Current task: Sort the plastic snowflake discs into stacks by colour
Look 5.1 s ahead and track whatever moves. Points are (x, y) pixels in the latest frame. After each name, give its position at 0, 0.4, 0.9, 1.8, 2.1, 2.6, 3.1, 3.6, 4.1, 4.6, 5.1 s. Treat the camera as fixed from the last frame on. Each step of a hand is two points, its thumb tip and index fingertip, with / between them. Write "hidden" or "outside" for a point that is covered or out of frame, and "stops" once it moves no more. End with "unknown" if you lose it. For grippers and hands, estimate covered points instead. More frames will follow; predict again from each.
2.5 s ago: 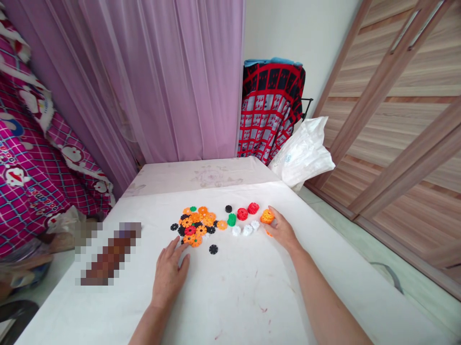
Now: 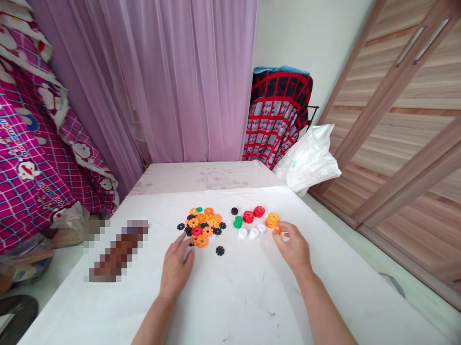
orange snowflake disc: (202, 241) (202, 241) (202, 241) (204, 249) (205, 247) (219, 252) (270, 233) (277, 235) (279, 235) (275, 236) (274, 234)
left hand: (190, 249)/(193, 240) (190, 249)/(192, 240) (190, 250)/(193, 240) (202, 254)/(201, 243) (205, 252)/(204, 246) (216, 249)/(213, 254) (206, 251)/(204, 251) (202, 247)/(200, 248) (199, 246)/(197, 247) (198, 246)/(196, 247) (191, 249)/(193, 245)
right hand: (275, 232)/(276, 226) (277, 236)/(278, 229) (278, 238)/(278, 231) (263, 241)/(257, 238) (251, 249)/(244, 248) (233, 254)/(229, 255) (277, 236)/(273, 240) (283, 236)/(281, 240) (278, 236)/(284, 231) (276, 239)/(275, 232) (277, 238)/(275, 232)

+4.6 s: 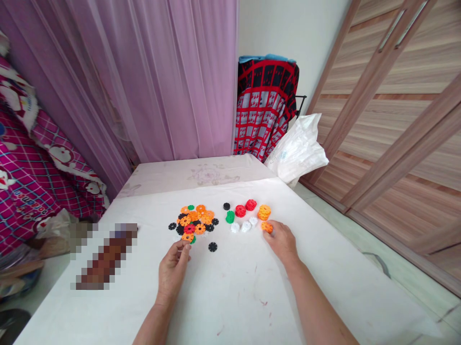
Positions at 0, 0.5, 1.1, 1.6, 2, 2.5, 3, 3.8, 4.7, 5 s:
green snowflake disc: (193, 241) (193, 241) (193, 241) (193, 241) (193, 241) (193, 241) (193, 241) (207, 227) (225, 218) (231, 215)
left hand: (190, 244)/(189, 245) (183, 247)/(185, 243) (183, 250)/(187, 246) (183, 250)/(187, 245) (183, 250)/(187, 246) (188, 250)/(192, 242) (181, 246)/(181, 237) (170, 249)/(178, 243) stops
right hand: (268, 229)/(267, 223) (269, 229)/(267, 223) (241, 219)/(235, 217) (236, 220)/(231, 216) (239, 241)/(230, 238) (228, 248)/(221, 246) (217, 240)/(212, 241) (209, 229)/(210, 226) (216, 218)/(211, 219) (196, 230)/(189, 229)

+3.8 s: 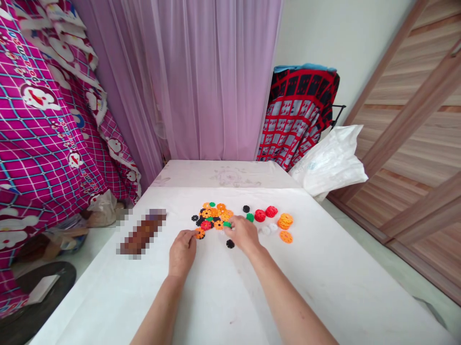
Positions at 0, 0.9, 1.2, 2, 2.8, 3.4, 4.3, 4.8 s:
green snowflake disc: (227, 224) (244, 220) (250, 218) (250, 218) hidden hidden hidden hidden
green snowflake disc: (210, 219) (210, 219) (210, 220) (212, 220) (250, 217) (250, 217) hidden hidden
green snowflake disc: (212, 204) (212, 204) (212, 204) (212, 204) (212, 204) (212, 204) (250, 213) (250, 217)
right hand: (228, 227)/(229, 225) (235, 218)/(230, 218) (215, 226)/(208, 224) (219, 217)/(215, 218) (256, 213)/(253, 214) (217, 204)/(214, 201) (253, 211)/(251, 211) (253, 212)/(252, 212)

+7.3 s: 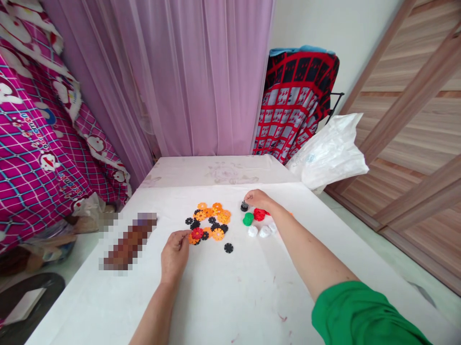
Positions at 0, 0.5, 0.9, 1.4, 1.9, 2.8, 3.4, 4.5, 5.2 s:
black snowflake disc: (224, 228) (224, 228) (224, 228) (224, 228) (226, 228) (245, 207) (244, 207) hidden hidden
black snowflake disc: hidden hidden hidden hidden hidden (224, 229) (224, 230) (244, 207) (245, 207)
left hand: (185, 237)/(191, 234) (185, 237)/(190, 234) (186, 237)/(191, 234) (186, 237)/(191, 233) (186, 238)/(192, 234) (186, 237)/(193, 234) (187, 237)/(192, 234) (186, 237)/(190, 233) (151, 231)/(142, 220)
right hand: (248, 203)/(244, 204) (245, 207)/(242, 203) (245, 213)/(241, 208) (238, 207)/(234, 207) (232, 231)/(229, 227) (249, 209)/(245, 204) (229, 231)/(223, 230) (249, 208)/(246, 204) (279, 197)/(279, 191)

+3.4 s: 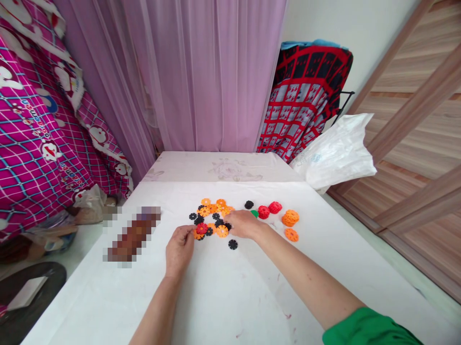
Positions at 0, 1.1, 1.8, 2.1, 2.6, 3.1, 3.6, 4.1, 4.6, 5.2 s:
black snowflake disc: (228, 226) (248, 204) (249, 204) (249, 204) (249, 204) (249, 204) hidden hidden hidden hidden
black snowflake disc: (233, 244) (233, 244) (233, 244) (233, 244) (233, 243) (257, 197) (249, 203) stops
white snowflake disc: hidden hidden hidden hidden hidden (224, 229) (224, 229) (224, 229) (225, 229) (262, 222)
left hand: (190, 232)/(196, 229) (190, 232)/(193, 228) (154, 225)/(145, 214) (189, 239)/(187, 224) (219, 247)/(222, 233) (188, 230)/(189, 221) (180, 227)/(181, 220) stops
right hand: (233, 228)/(226, 226) (253, 206)/(249, 201) (284, 195)/(283, 190) (244, 236)/(241, 237) (235, 247)/(231, 240) (257, 202)/(258, 198) (251, 205)/(250, 201) (247, 206)/(242, 208) (225, 235)/(224, 229) (263, 226)/(263, 221)

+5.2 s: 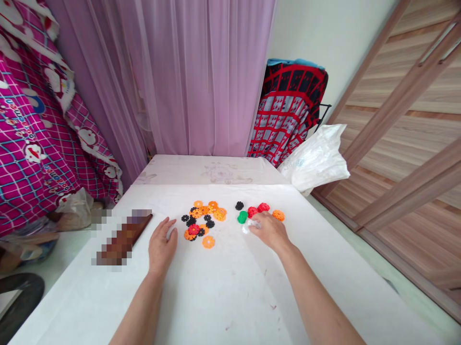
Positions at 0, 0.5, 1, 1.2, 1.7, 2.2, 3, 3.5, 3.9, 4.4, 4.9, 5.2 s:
orange snowflake disc: (208, 241) (208, 241) (208, 242) (214, 245) (280, 231) (280, 231) (280, 232) (280, 232) (280, 232) (280, 232) (280, 232) hidden
red snowflake disc: (193, 230) (193, 230) (193, 230) (193, 230) (193, 230) (193, 230) (198, 235) (199, 237) (225, 244) (225, 244) (262, 209) (254, 210)
left hand: (173, 229)/(176, 221) (173, 228)/(175, 221) (189, 237)/(188, 227) (189, 238)/(189, 227) (186, 237)/(186, 228) (186, 238)/(185, 228) (191, 243)/(196, 233) (198, 242)/(199, 233) (215, 248)/(213, 227) (182, 244)/(181, 230) stops
right hand: (252, 226)/(253, 222) (251, 229)/(250, 227) (205, 248)/(210, 240) (210, 249)/(213, 243) (280, 234)/(282, 228) (276, 235)/(277, 227) (285, 235)/(283, 229) (290, 235)/(287, 229) (278, 241)/(271, 236) (227, 248)/(223, 246) (262, 210)/(261, 202) (253, 213)/(252, 204)

